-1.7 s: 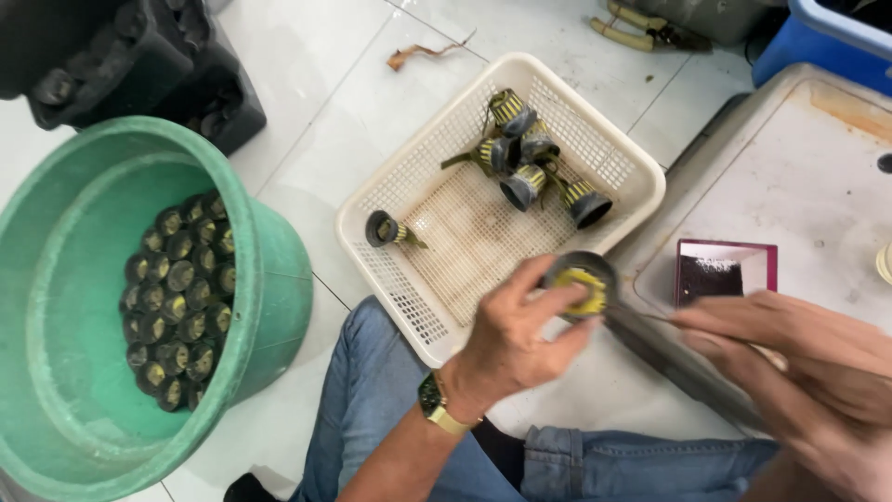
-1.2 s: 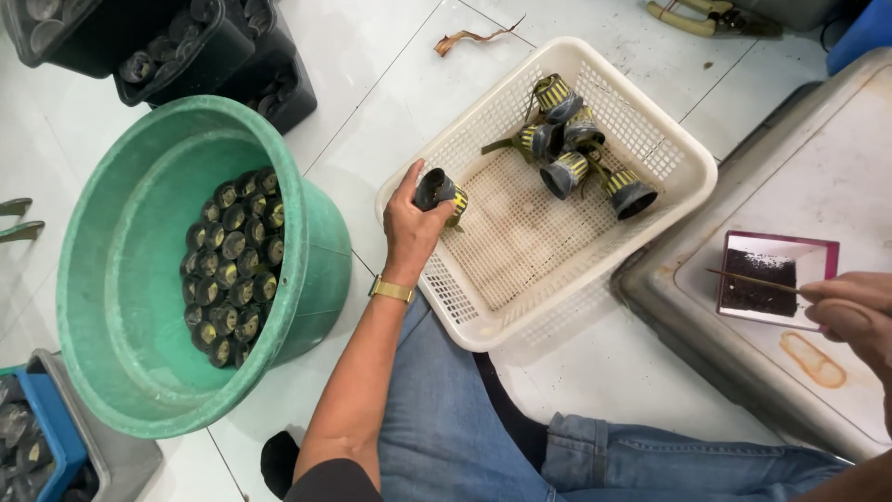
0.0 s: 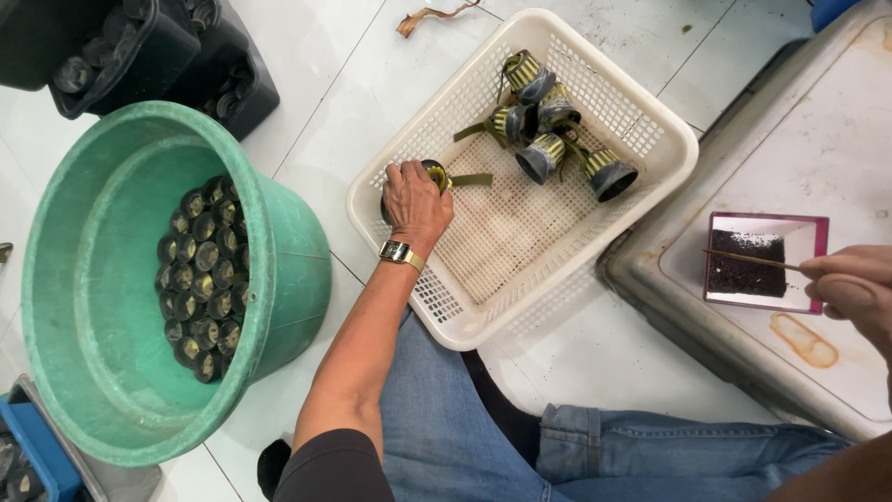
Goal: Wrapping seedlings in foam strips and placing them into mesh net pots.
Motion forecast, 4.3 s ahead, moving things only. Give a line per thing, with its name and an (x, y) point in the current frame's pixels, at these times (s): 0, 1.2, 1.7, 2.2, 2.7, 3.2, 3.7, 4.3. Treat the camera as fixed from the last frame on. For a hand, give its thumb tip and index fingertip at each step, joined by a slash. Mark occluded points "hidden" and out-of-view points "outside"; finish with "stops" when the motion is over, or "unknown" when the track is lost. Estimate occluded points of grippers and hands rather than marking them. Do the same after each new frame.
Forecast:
black net pot with yellow foam and green wick: (431, 177) (460, 167) stops
black net pot with yellow foam and green wick: (541, 156) (541, 156) (557, 186) (613, 234) (567, 203) (556, 191) (580, 231) (596, 239)
thin wooden stick: (801, 268) (839, 264) (839, 280) (773, 283) (783, 260) (741, 251) (658, 271) (716, 254)
left hand: (445, 192)/(419, 167) (530, 169)/(512, 134) (551, 215)/(550, 163) (596, 276)/(574, 165) (560, 244)/(543, 147) (543, 209)/(550, 184) (565, 207)/(575, 206) (591, 227)/(596, 187)
right hand: (824, 294)/(813, 277) (856, 279)/(859, 247) (792, 276)/(777, 273) (733, 287)/(726, 251) (761, 266)/(719, 234) (618, 292)/(690, 201) (631, 287)/(641, 245) (687, 268)/(661, 264)

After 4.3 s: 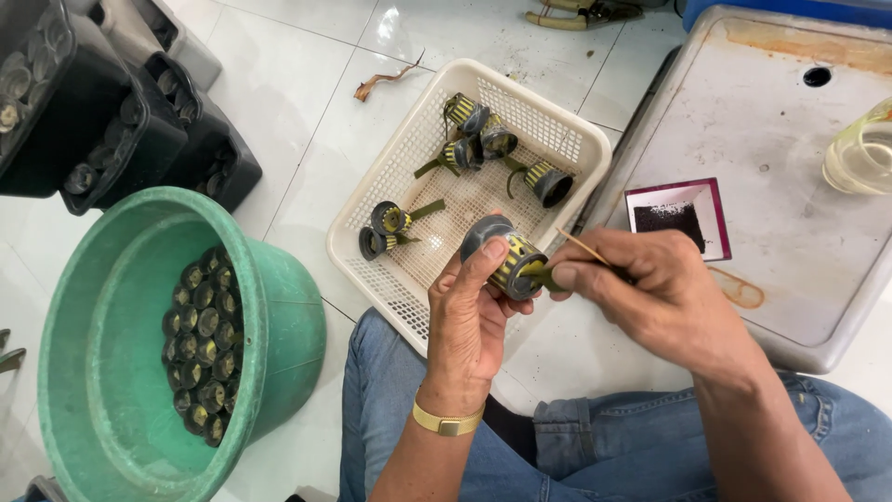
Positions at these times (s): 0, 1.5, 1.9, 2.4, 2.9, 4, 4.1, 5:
black net pot with yellow foam and green wick: (503, 258) (499, 264) (499, 265) (500, 262) (476, 285) (519, 232) (523, 229) (554, 235)
thin wooden stick: (592, 254) (546, 265) (561, 260) (597, 296) (603, 283) (593, 271) (598, 262) (626, 239)
left hand: (494, 249)/(503, 221) (487, 272)/(488, 249) (486, 270)/(498, 248) (488, 274)/(484, 247) (470, 319)/(464, 253) (543, 266)/(514, 200) (544, 264)/(518, 199) (563, 267)/(552, 189)
right hand: (574, 268)/(558, 270) (556, 273)/(552, 246) (559, 274)/(558, 248) (568, 302)/(567, 264) (582, 293)/(577, 269) (564, 270)/(566, 244) (568, 260)/(571, 241) (593, 241)/(582, 216)

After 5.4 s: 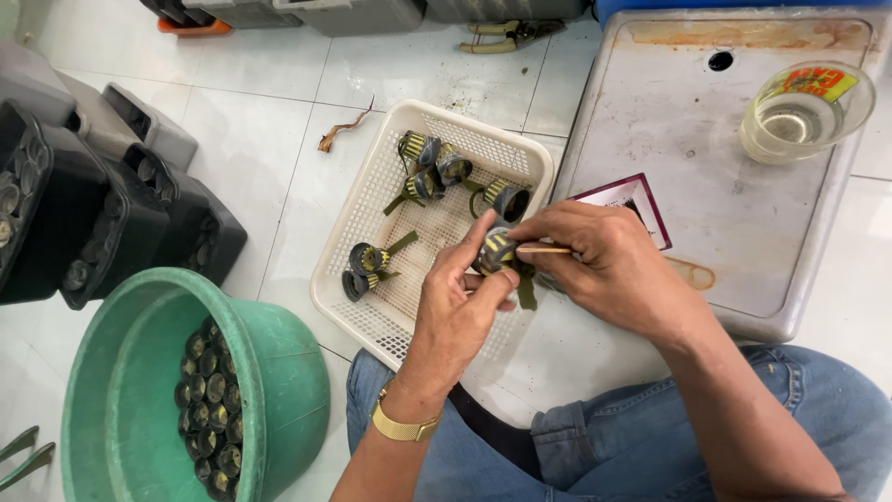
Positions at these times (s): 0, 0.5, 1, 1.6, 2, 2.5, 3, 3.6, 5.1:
black net pot with yellow foam and green wick: (496, 250) (489, 251) (480, 244) (477, 226) (468, 225) (496, 225) (485, 257) (483, 264) (469, 265)
thin wooden stick: (549, 251) (528, 261) (514, 263) (578, 258) (624, 281) (605, 281) (613, 302) (604, 364) hidden
left hand: (510, 276)/(490, 210) (500, 265)/(487, 221) (501, 252)/(477, 213) (499, 264)/(447, 198) (504, 266)/(431, 207) (507, 276)/(461, 203) (489, 293)/(458, 231) (490, 304)/(451, 250) (480, 301)/(403, 232)
right hand: (526, 257)/(516, 232) (523, 260)/(512, 236) (512, 257)/(508, 240) (533, 251)/(533, 239) (555, 254)/(549, 223) (539, 251)/(545, 208) (541, 275)/(532, 244) (544, 300)/(533, 275) (530, 299)/(521, 258)

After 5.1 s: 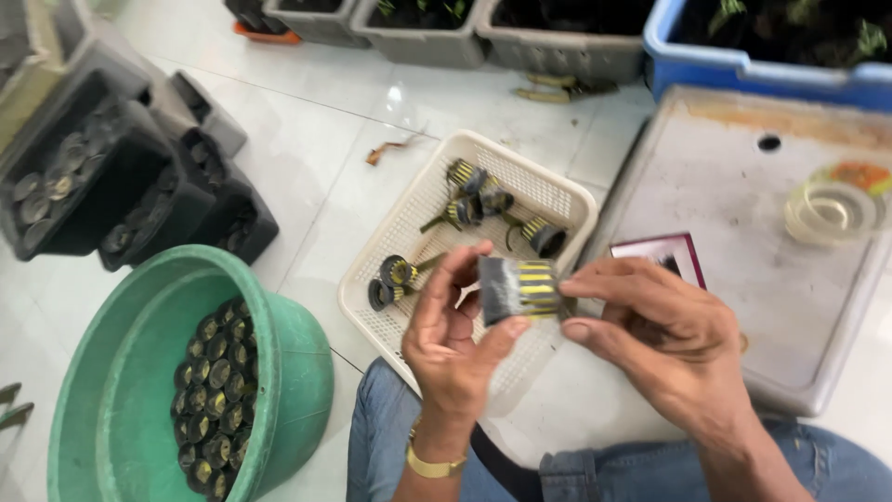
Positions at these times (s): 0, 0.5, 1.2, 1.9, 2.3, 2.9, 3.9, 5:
black net pot with yellow foam and green wick: (520, 290) (551, 312) (516, 281) (514, 269) (519, 278) (506, 278) (505, 282) (501, 289)
thin wooden stick: hidden (651, 253) (628, 281) (597, 317) (689, 415) (682, 415) hidden (660, 412)
left hand: (524, 325)/(466, 249) (572, 369)/(522, 299) (480, 279)/(493, 257) (501, 281)/(513, 261) (497, 291)/(521, 270) (495, 289)/(507, 272) (507, 296)/(500, 275) (505, 302)/(504, 280)
right hand: (571, 333)/(570, 293) (606, 287)/(587, 280) (566, 302)/(543, 293) (683, 306)/(619, 309) (577, 353)/(575, 332) (581, 345)/(578, 326) (558, 327)/(558, 310) (553, 347)/(556, 326)

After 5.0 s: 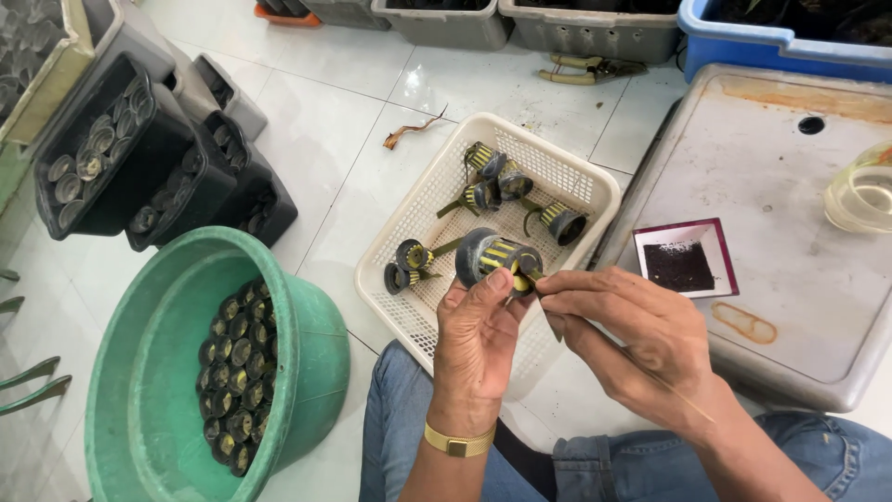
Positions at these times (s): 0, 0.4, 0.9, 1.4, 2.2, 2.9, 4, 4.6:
black net pot with yellow foam and green wick: (498, 262) (507, 260) (518, 261) (498, 264) (520, 261) (495, 256) (514, 269) (538, 274)
thin wooden stick: (662, 383) (691, 372) (667, 361) (698, 373) (662, 381) hidden (768, 331) (679, 320)
left hand: (502, 276)/(502, 253) (523, 282)/(475, 222) (530, 282)/(517, 228) (503, 276)/(501, 231) (522, 285)/(515, 225) (520, 286)/(496, 227) (554, 297)/(513, 227) (554, 321)/(532, 234)
right hand: (551, 320)/(553, 298) (575, 319)/(570, 298) (564, 309)/(563, 288) (574, 323)/(567, 302) (585, 304)/(573, 284) (588, 285)/(566, 288) (691, 267)/(634, 254) (581, 310)/(579, 295)

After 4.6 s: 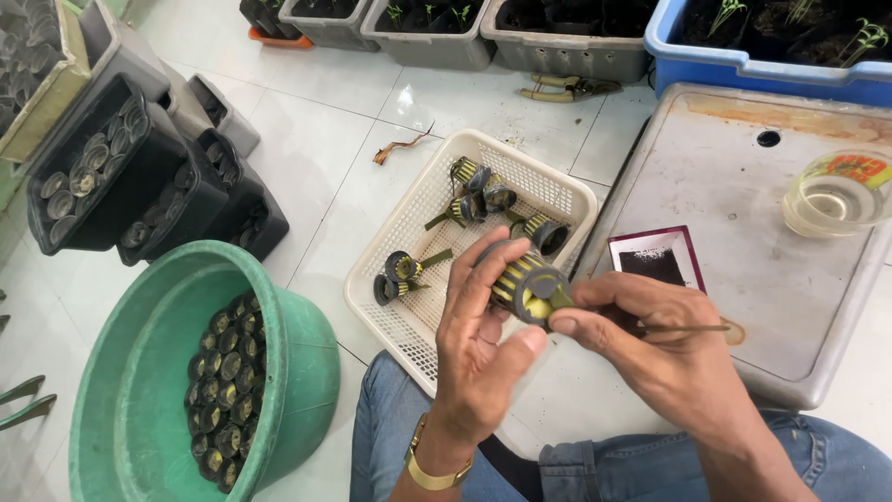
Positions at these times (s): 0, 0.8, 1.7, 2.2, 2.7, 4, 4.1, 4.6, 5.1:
black net pot with yellow foam and green wick: (525, 284) (524, 282) (511, 281) (504, 281) (492, 275) (500, 280) (501, 279) (497, 277) (508, 283)
thin wooden stick: (662, 328) (623, 337) (674, 324) (688, 313) (691, 393) (599, 331) (597, 330) (585, 325) (574, 320)
left hand: (541, 330)/(519, 246) (528, 299)/(518, 250) (528, 308)/(509, 245) (534, 314)/(497, 242) (527, 310)/(480, 235) (523, 304)/(487, 245) (525, 305)/(486, 243) (527, 315)/(499, 243) (544, 321)/(504, 241)
right hand: (568, 319)/(567, 305) (541, 348)/(541, 350) (625, 318)/(619, 295) (637, 306)/(621, 293) (628, 326)/(603, 299) (579, 291)/(561, 281) (561, 306)/(549, 278) (558, 331)/(557, 317) (581, 306)/(573, 307)

